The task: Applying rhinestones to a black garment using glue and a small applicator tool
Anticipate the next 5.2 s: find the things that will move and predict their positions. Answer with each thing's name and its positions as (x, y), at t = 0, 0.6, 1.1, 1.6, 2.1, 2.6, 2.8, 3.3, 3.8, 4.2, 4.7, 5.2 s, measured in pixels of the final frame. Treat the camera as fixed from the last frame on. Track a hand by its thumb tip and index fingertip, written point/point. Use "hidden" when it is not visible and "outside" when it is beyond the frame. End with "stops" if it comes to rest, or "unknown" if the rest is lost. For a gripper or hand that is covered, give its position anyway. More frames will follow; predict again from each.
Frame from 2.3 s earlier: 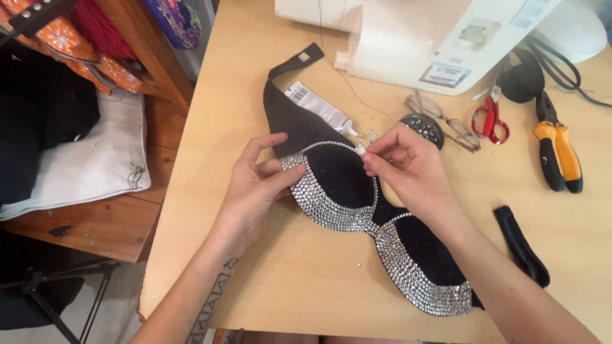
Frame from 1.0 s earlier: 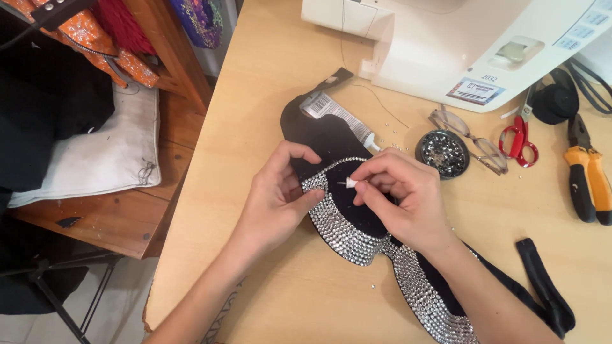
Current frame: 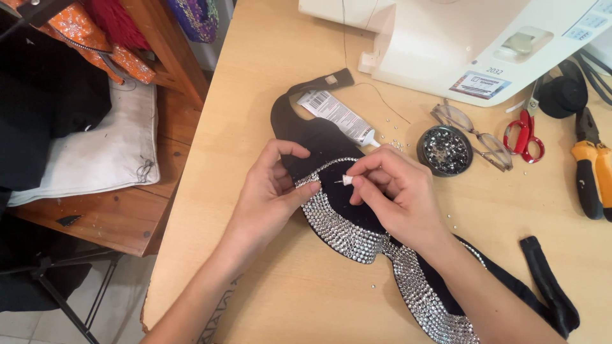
small white needle applicator: (347, 180) (345, 182) (345, 181) (344, 177) (363, 152) (409, 146) (403, 151) (394, 148) (393, 146) (393, 145) (394, 146) (401, 136)
left hand: (319, 185)/(307, 158) (312, 192)/(310, 159) (308, 209)/(311, 159) (306, 206)/(306, 156) (289, 145)/(291, 164) (372, 129)/(373, 116) (362, 127)/(370, 115) (357, 129)/(369, 118) (356, 132)/(369, 119) (354, 131)/(369, 118) (352, 132)/(367, 119) (352, 137)/(367, 120)
right hand: (355, 178)/(354, 177) (356, 180)/(350, 177) (357, 180)/(351, 177) (355, 179)/(349, 174) (374, 156)/(369, 145) (417, 147)/(415, 144) (407, 156)/(409, 151) (400, 157)/(400, 150) (398, 155)/(399, 147) (397, 155)/(398, 147) (397, 155)/(399, 147) (401, 144)/(403, 134)

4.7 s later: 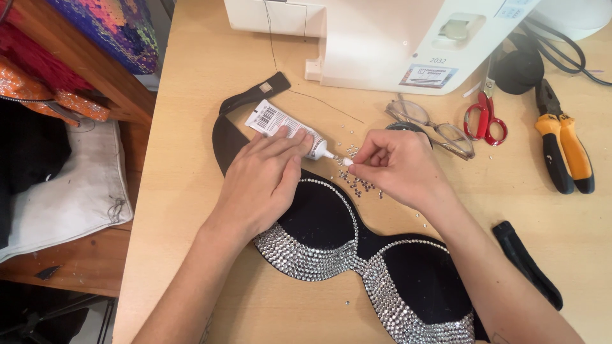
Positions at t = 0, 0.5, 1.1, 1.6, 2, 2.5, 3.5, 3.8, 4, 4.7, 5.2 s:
small white needle applicator: (347, 162) (351, 152) (378, 139) (372, 136) (372, 134) (380, 171) (374, 165) (353, 160) (324, 172) (297, 167) (301, 179)
left hand: (295, 159)/(314, 140) (297, 165)/(313, 142) (304, 169)/(312, 148) (305, 170)/(313, 151) (305, 169)/(313, 150) (307, 166)/(313, 153) (289, 150)/(288, 152) (253, 144)/(255, 152) (258, 150)/(248, 160) (270, 216)/(241, 171) (278, 216)/(246, 179)
right hand: (352, 172)/(353, 162) (353, 161)/(353, 150) (387, 142)/(384, 136) (379, 136)/(376, 131) (380, 135)/(377, 128) (389, 176)/(388, 171) (383, 173)/(382, 168) (362, 170)/(361, 154) (333, 176)/(327, 165) (307, 165)/(301, 165) (312, 177)/(306, 170)

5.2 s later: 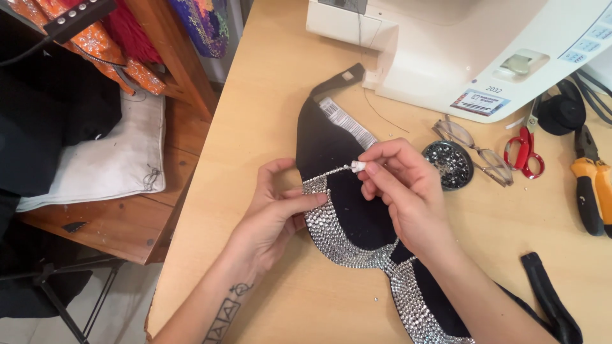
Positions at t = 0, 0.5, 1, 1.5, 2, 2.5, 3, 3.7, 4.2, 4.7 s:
small white needle applicator: (358, 166) (353, 172) (342, 191) (340, 194) (340, 194) (338, 196) (351, 182) (349, 187) (344, 195) (341, 197)
left hand: (327, 198)/(295, 162) (333, 206)/(332, 166) (333, 215)/(332, 172) (335, 219)/(332, 174) (332, 200)/(334, 171) (333, 203)/(332, 170) (337, 199)/(339, 166) (334, 197)/(338, 171) stops
right hand: (369, 166)/(363, 159) (359, 173)/(356, 164) (348, 189)/(343, 185) (345, 191)/(341, 187) (343, 191)/(340, 185) (343, 193)/(339, 186) (360, 179)/(356, 176) (352, 204)/(356, 186) (350, 205)/(351, 192) (346, 203)/(346, 194)

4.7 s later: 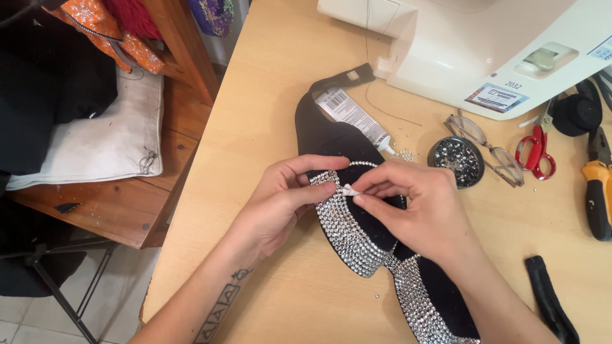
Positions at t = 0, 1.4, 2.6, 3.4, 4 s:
small white needle applicator: (349, 191) (421, 166) (410, 159) (410, 158) (415, 167)
left hand: (339, 189)/(346, 163) (298, 143)/(298, 148) (372, 137)/(377, 125) (373, 141)/(377, 125) (372, 146)/(378, 130)
right hand: (354, 198)/(355, 189) (426, 177)/(424, 164) (413, 165)/(415, 164) (414, 163)/(414, 161) (420, 169)/(420, 169)

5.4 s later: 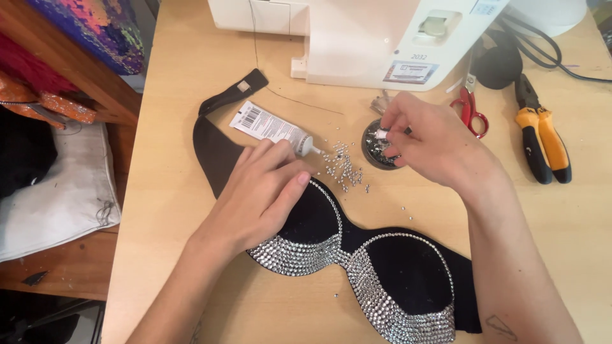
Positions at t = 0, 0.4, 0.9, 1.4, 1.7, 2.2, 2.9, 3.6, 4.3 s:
small white needle applicator: (381, 134) (370, 128) (366, 121) (364, 151) (362, 158) (361, 160) (360, 152) (283, 163) (278, 171)
left hand: (307, 175)/(303, 187) (306, 174)/(303, 187) (305, 175)/(299, 190) (306, 174)/(300, 191) (302, 173)/(301, 188) (279, 153)/(278, 172) (263, 142)/(245, 175) (221, 164)/(212, 171) (251, 207)/(221, 168)
right hand: (398, 134)/(386, 132) (391, 124)/(376, 121) (374, 118)/(375, 112) (376, 153)/(367, 152) (364, 161)/(370, 160) (367, 165)/(369, 162) (366, 157)/(363, 153) (293, 164)/(282, 164) (292, 171)/(279, 168)

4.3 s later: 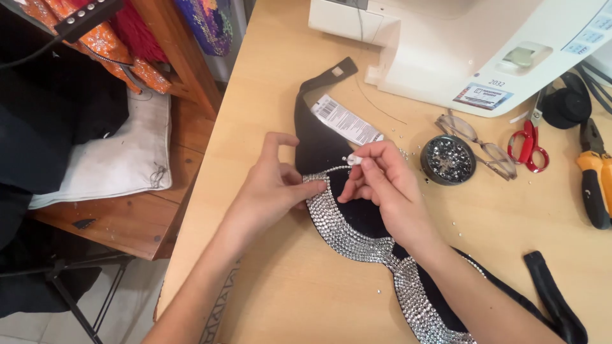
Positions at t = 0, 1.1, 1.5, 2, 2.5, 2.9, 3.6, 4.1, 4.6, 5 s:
small white needle applicator: (354, 160) (380, 146) (393, 141) (388, 141) (370, 157) (361, 171) (348, 187) (344, 187) stops
left hand: (323, 187)/(297, 148) (324, 177)/(293, 143) (329, 172)/(297, 145) (329, 163)/(307, 153) (325, 175)/(301, 150) (338, 202)/(339, 169) (335, 212)/(334, 183) (340, 212)/(333, 180) (331, 193)/(330, 172) (335, 194)/(326, 176)
right hand: (369, 162)/(354, 157) (393, 153)/(383, 146) (407, 148)/(398, 139) (399, 149)/(391, 140) (383, 154)/(374, 146) (370, 168)/(363, 161) (357, 180)/(350, 178) (354, 182)/(346, 178) stops

